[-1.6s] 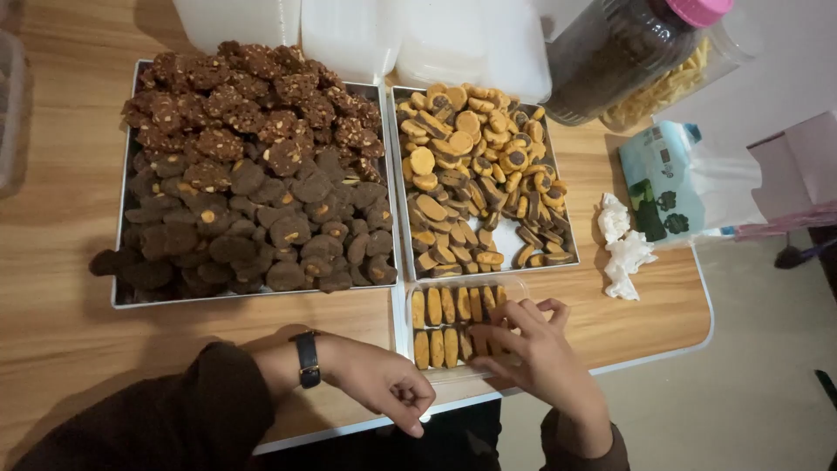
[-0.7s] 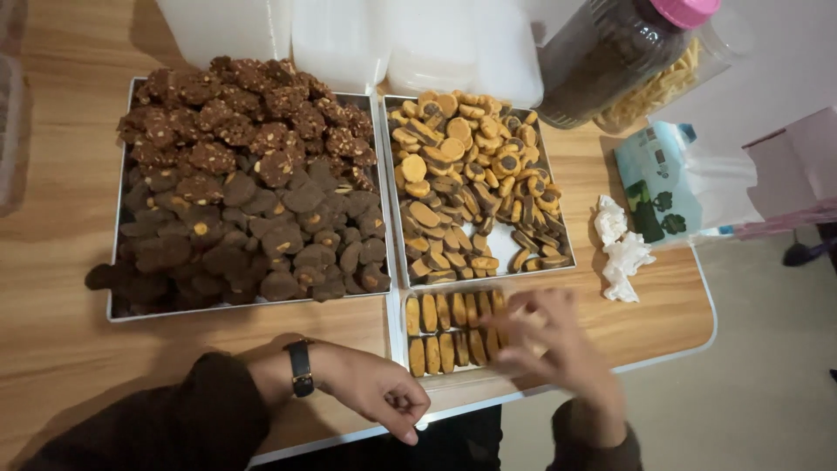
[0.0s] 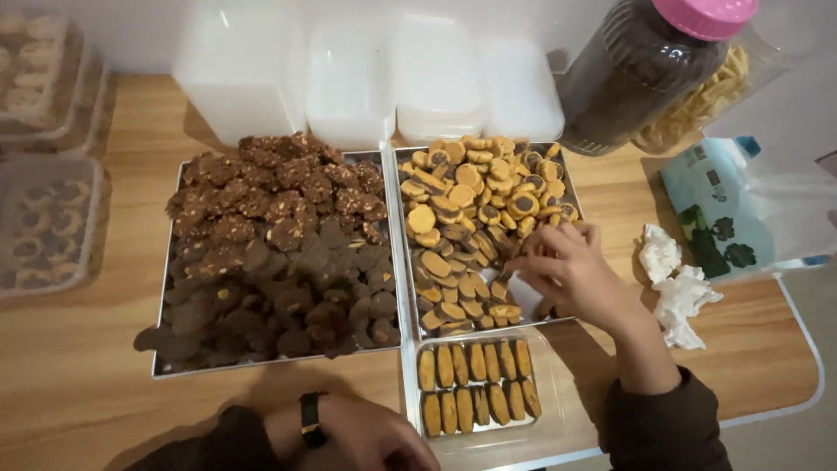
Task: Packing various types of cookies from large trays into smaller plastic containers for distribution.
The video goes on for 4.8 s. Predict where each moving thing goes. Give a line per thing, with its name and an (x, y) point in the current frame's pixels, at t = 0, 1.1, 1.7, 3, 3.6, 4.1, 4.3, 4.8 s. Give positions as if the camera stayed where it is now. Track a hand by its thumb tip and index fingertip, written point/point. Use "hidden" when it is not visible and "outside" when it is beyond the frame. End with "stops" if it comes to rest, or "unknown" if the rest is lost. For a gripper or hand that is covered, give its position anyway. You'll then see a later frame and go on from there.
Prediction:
oblong yellow and chocolate cookie: hidden hidden hidden hidden hidden hidden (485, 279) (462, 334)
right hand: (517, 273)/(525, 276) (512, 281)/(508, 269) (532, 296)/(515, 280) (518, 289)/(530, 268) (532, 275)/(538, 255) (479, 302)/(485, 275) (495, 285)/(501, 271) (482, 338)/(481, 324)

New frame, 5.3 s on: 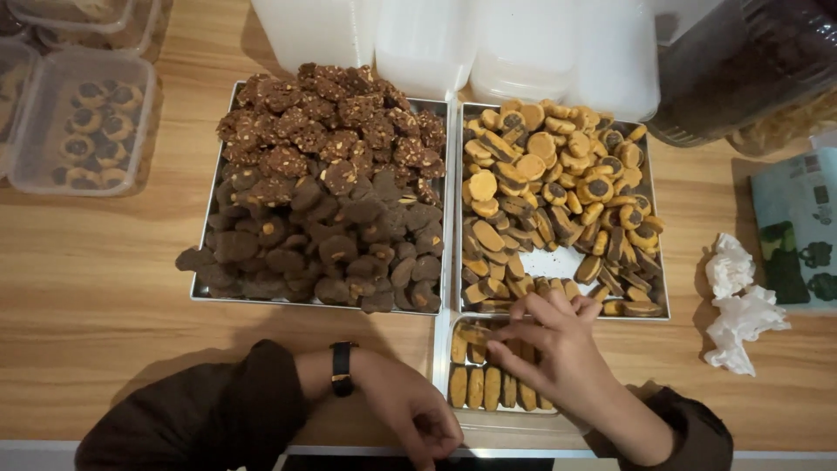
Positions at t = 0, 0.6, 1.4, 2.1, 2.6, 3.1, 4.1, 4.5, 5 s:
right hand: (487, 353)/(493, 337) (497, 345)/(500, 321) (482, 331)/(488, 326) (482, 336)/(487, 328) (479, 343)/(483, 327) (481, 364)/(469, 337) (620, 259)/(627, 229) (619, 259)/(629, 235) (614, 258)/(623, 238)

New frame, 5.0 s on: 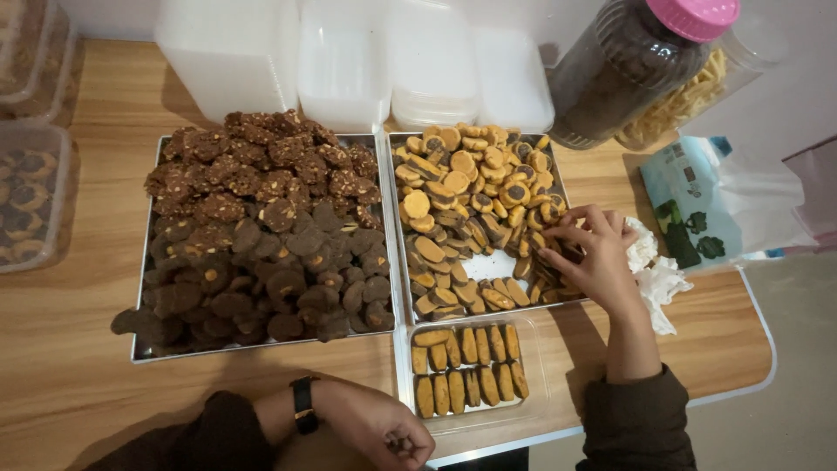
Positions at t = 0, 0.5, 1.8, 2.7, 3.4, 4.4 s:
oblong yellow and chocolate cookie: (538, 241) (541, 231) (537, 232) (430, 360) stops
right hand: (540, 253)/(545, 234) (540, 242)/(550, 233) (536, 243)/(545, 232) (435, 366)/(441, 353) (456, 360)/(453, 333) (451, 359)/(449, 336)

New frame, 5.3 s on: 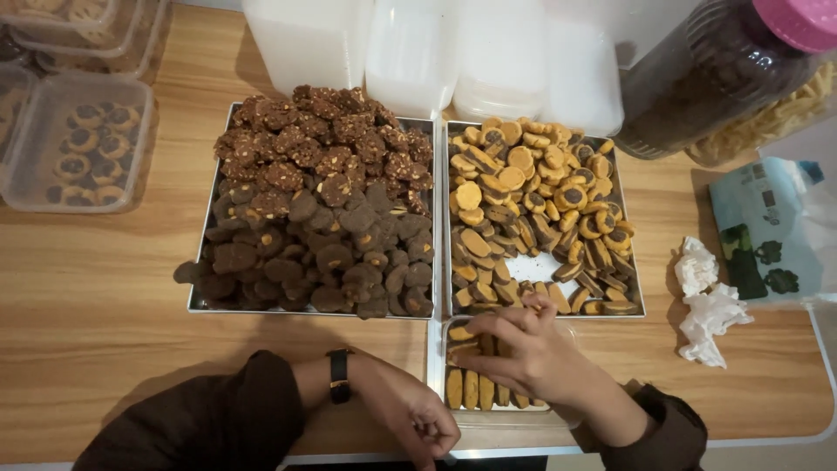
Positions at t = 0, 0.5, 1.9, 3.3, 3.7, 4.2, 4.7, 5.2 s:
oblong yellow and chocolate cookie: hidden hidden hidden hidden hidden (560, 268) (564, 266) (543, 268)
right hand: (472, 366)/(456, 358) (465, 369)/(448, 360) (488, 359)/(486, 336) (576, 283)/(571, 266) (565, 280)/(555, 271) (559, 279)/(571, 264) (568, 274)/(577, 264) (551, 281)/(557, 270)

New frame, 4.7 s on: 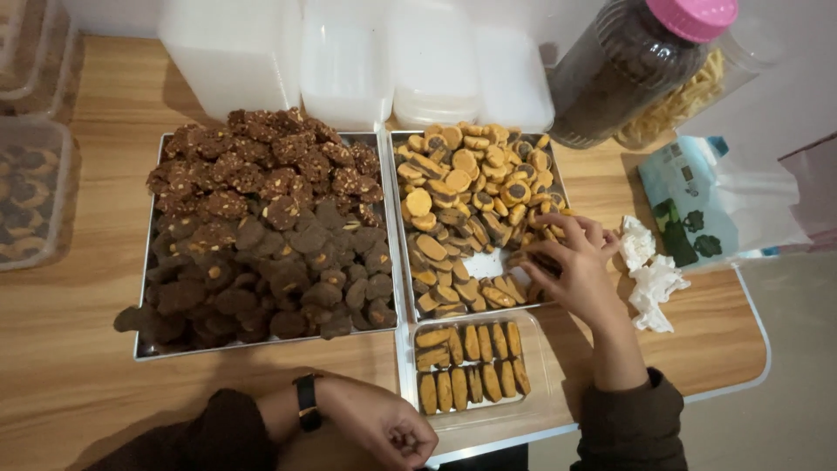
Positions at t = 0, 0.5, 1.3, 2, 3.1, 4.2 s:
oblong yellow and chocolate cookie: (517, 259) (498, 264) (503, 269) (503, 263) (510, 262) (503, 279)
right hand: (522, 266)/(529, 255) (507, 275)/(511, 264) (520, 277)/(517, 257) (508, 272)/(512, 264) (515, 274)/(512, 259) (499, 289)/(504, 270)

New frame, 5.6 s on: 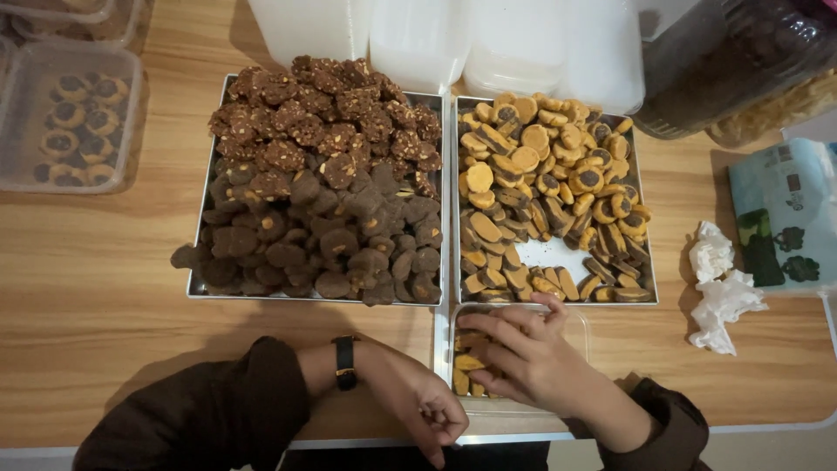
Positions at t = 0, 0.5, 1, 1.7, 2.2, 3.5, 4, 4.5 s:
right hand: (468, 370)/(467, 349) (466, 367)/(476, 350) (497, 354)/(500, 332) (500, 340)/(499, 324) (496, 342)/(497, 329) (475, 371)/(464, 372) (565, 311)/(564, 300) (595, 271)/(605, 259)

